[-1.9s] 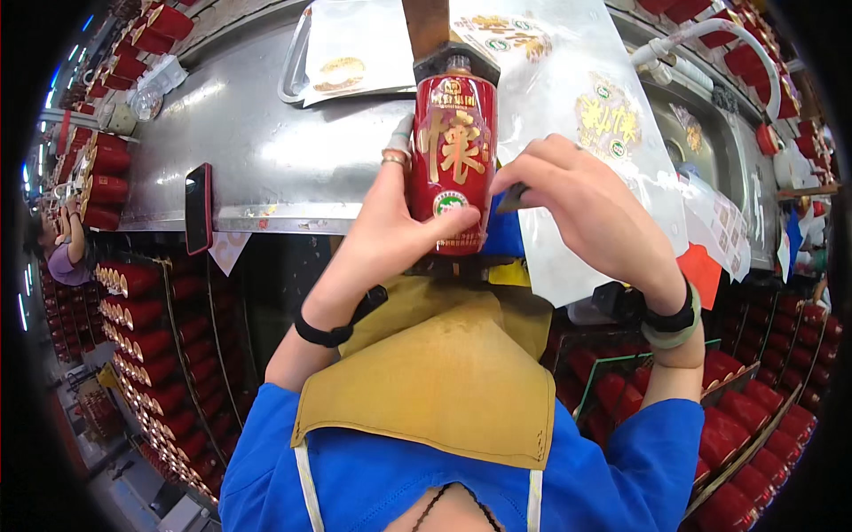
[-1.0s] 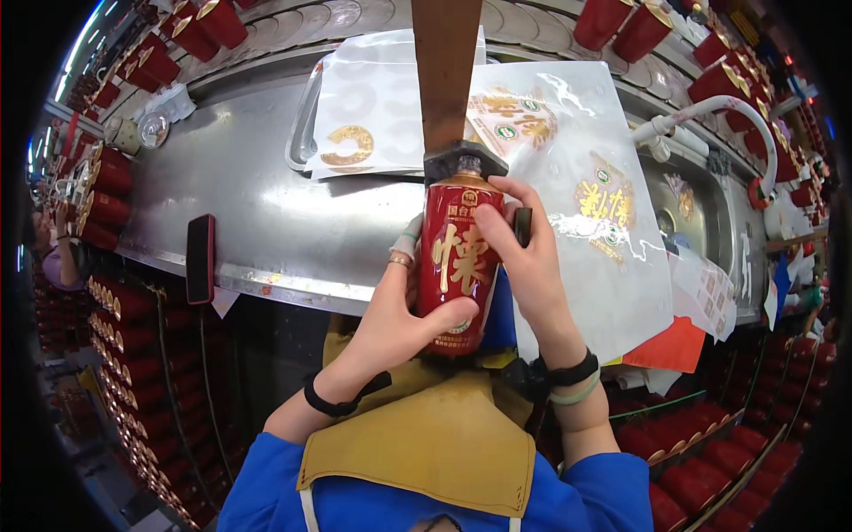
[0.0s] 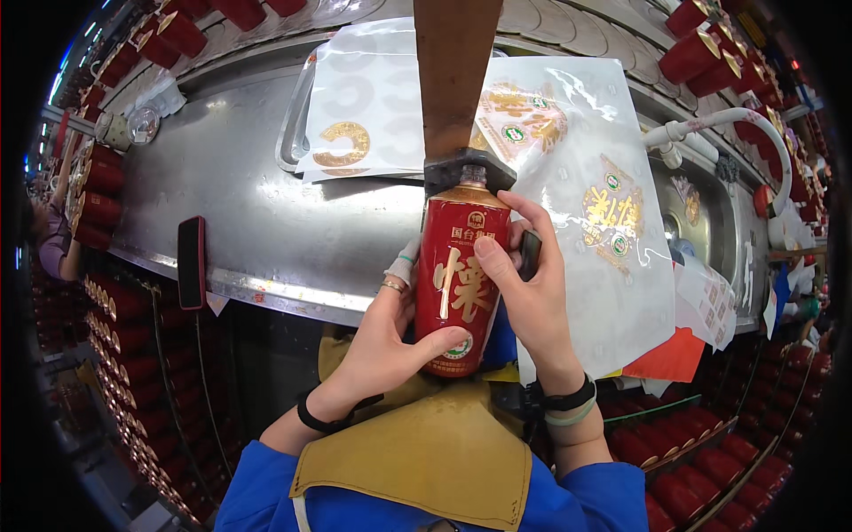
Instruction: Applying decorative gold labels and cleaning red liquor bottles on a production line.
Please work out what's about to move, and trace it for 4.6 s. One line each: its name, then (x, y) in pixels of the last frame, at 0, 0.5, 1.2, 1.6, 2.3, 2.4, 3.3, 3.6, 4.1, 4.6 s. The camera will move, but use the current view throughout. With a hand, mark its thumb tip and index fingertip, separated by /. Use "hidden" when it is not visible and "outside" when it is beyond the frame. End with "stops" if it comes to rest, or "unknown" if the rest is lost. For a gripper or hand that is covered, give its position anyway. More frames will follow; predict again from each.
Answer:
dark green scraper: (530, 253) (529, 253) (533, 244) (531, 234) (529, 240) (519, 275) (469, 395) (469, 394) (525, 350) (527, 244)
right hand: (477, 244)/(501, 200) (478, 241)/(500, 200) (481, 234)/(500, 195) (470, 230)/(496, 186) (476, 233)/(499, 189) (509, 235)/(512, 198) (472, 378)/(474, 361) (473, 378)/(475, 361) (529, 335)/(523, 318) (468, 249)/(506, 197)

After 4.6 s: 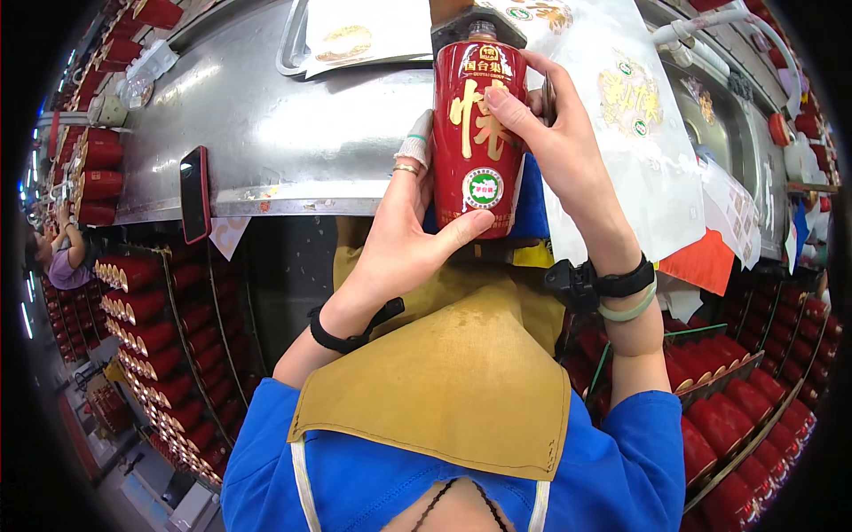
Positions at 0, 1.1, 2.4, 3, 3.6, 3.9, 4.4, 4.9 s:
dark green scraper: (547, 101) (478, 172) (566, 132) (537, 192) (565, 104) (452, 149) (489, 58) (485, 203)
left hand: (494, 216)/(433, 116) (490, 231)/(431, 128) (441, 159)/(410, 106) (490, 263)/(460, 164) (400, 127)/(437, 96) (336, 115)/(435, 94) (353, 100)/(451, 103) (419, 90)/(467, 108)
right hand: (485, 97)/(518, 65) (510, 195)/(462, 149) (575, 119)/(585, 103) (542, 191)/(558, 165) (581, 126)/(573, 96) (477, 148)/(469, 119) (524, 73)/(508, 61) (513, 213)/(491, 233)

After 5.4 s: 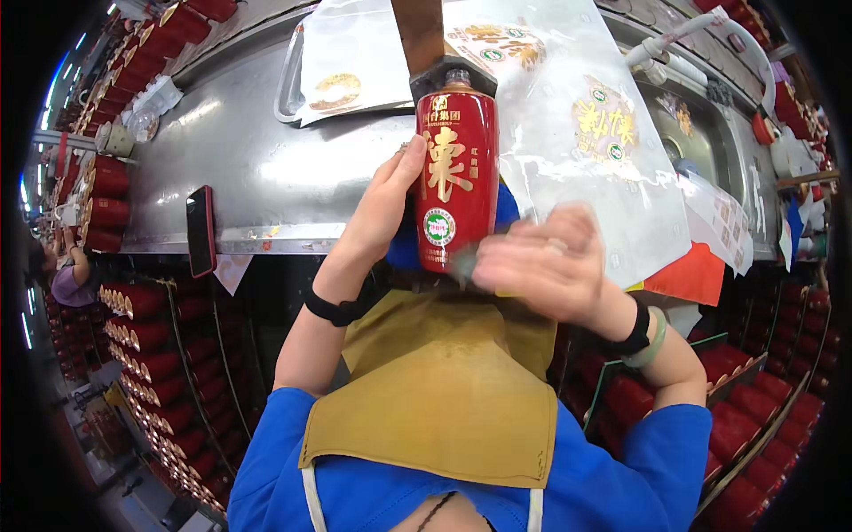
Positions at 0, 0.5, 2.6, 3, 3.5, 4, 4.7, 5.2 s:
dark green scraper: (466, 262) (590, 196) (556, 208) (565, 207) (546, 227) (496, 258) (455, 206) (451, 122)
left hand: (418, 136)/(447, 144) (483, 241)/(431, 156) (448, 226)/(428, 167) (439, 218)/(419, 162) (432, 235)/(410, 167) (451, 254)/(421, 174) (453, 258)/(398, 167) (439, 260)/(394, 155)
right hand: (501, 276)/(483, 267) (589, 201)/(608, 185) (555, 213)/(570, 194) (564, 212)/(580, 192) (556, 220)/(572, 186) (501, 248)/(507, 223) (490, 233)/(468, 222) (477, 121)/(462, 108)

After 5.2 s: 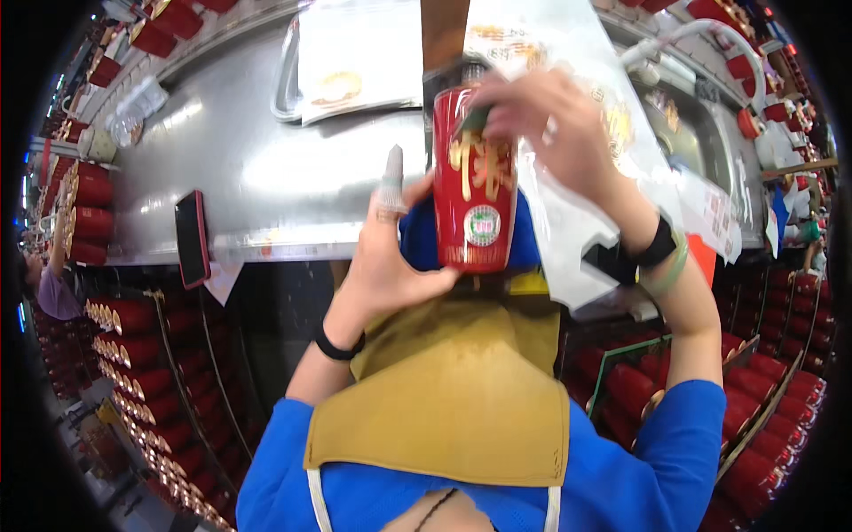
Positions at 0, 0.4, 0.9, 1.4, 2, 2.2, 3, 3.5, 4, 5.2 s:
red liquor bottle: (475, 176) (475, 175) (474, 173) (472, 174) (470, 176) (468, 178) (470, 175) (457, 178) (451, 181) (473, 177)
dark green scraper: (474, 120) (478, 312) (557, 202) (505, 226) (457, 198) (483, 110) (623, 167) hidden hidden (574, 137)
left hand: (452, 260)/(408, 153) (448, 262)/(418, 158) (477, 264)/(433, 149) (483, 272)/(442, 165) (473, 251)/(418, 173) (463, 258)/(421, 177) (478, 262)/(457, 177) (473, 266)/(456, 186) (470, 269)/(450, 187) (490, 244)/(426, 134)
right hand: (499, 120)/(488, 106) (521, 287)/(499, 295) (549, 215)/(555, 205) (530, 252)/(521, 244) (490, 189)/(468, 181) (510, 128)/(494, 121) (605, 177)/(610, 154) (697, 173)/(695, 172) (698, 162)/(695, 159) (537, 137)/(527, 114)

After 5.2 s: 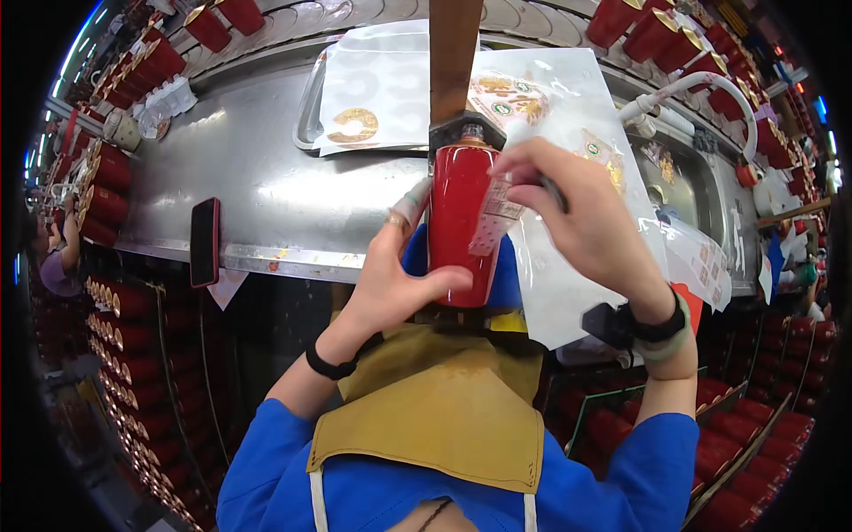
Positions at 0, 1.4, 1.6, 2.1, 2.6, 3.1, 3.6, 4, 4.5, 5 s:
dark green scraper: (552, 193) (526, 194) (526, 194) (525, 193) (526, 205) (488, 305) (487, 304) (488, 303) (516, 266) (460, 143)
small square gold decal: (497, 213) (472, 196) stops
left hand: (474, 282)/(428, 180) (474, 248)/(434, 188) (474, 246)/(434, 189) (472, 247)/(433, 190) (461, 231)/(437, 186) (470, 246)/(435, 183) (470, 246)/(435, 183) (472, 246)/(435, 181) (472, 248)/(435, 182) (470, 253)/(431, 187)
right hand: (520, 191)/(512, 172) (482, 178)/(503, 184) (480, 181)/(502, 184) (478, 180)/(501, 184) (498, 174)/(505, 178) (484, 285)/(486, 264) (482, 282)/(485, 263) (482, 283)/(488, 267) (518, 250)/(514, 236) (491, 170)/(472, 149)

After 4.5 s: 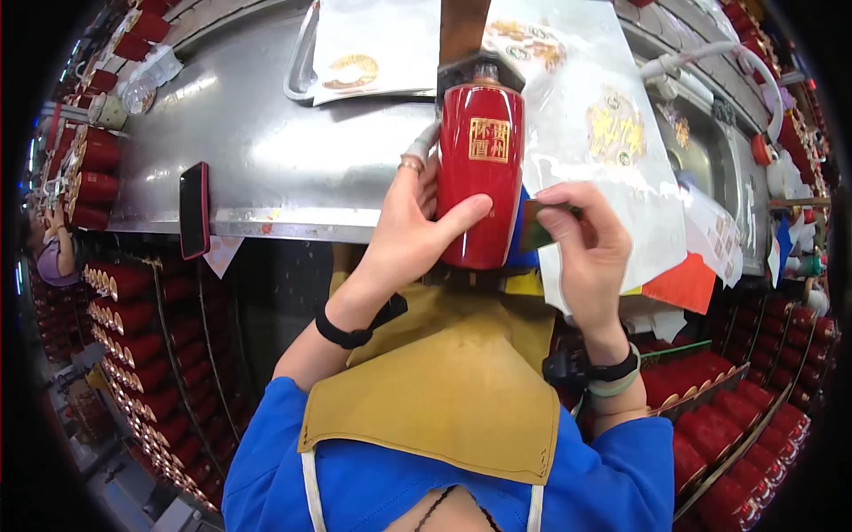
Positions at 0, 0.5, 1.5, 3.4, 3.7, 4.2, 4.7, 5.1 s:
dark green scraper: (539, 225) (475, 84) (462, 168) hidden hidden hidden hidden hidden
left hand: (489, 202)/(444, 129) (486, 209)/(439, 134) (356, 122)/(411, 117) (581, 473)/(743, 202) (595, 292)/(683, 114) (585, 234)/(631, 94) (431, 94)/(445, 18) outside
right hand: (541, 207)/(538, 190) (511, 115)/(490, 90) (493, 164)/(475, 155) unknown

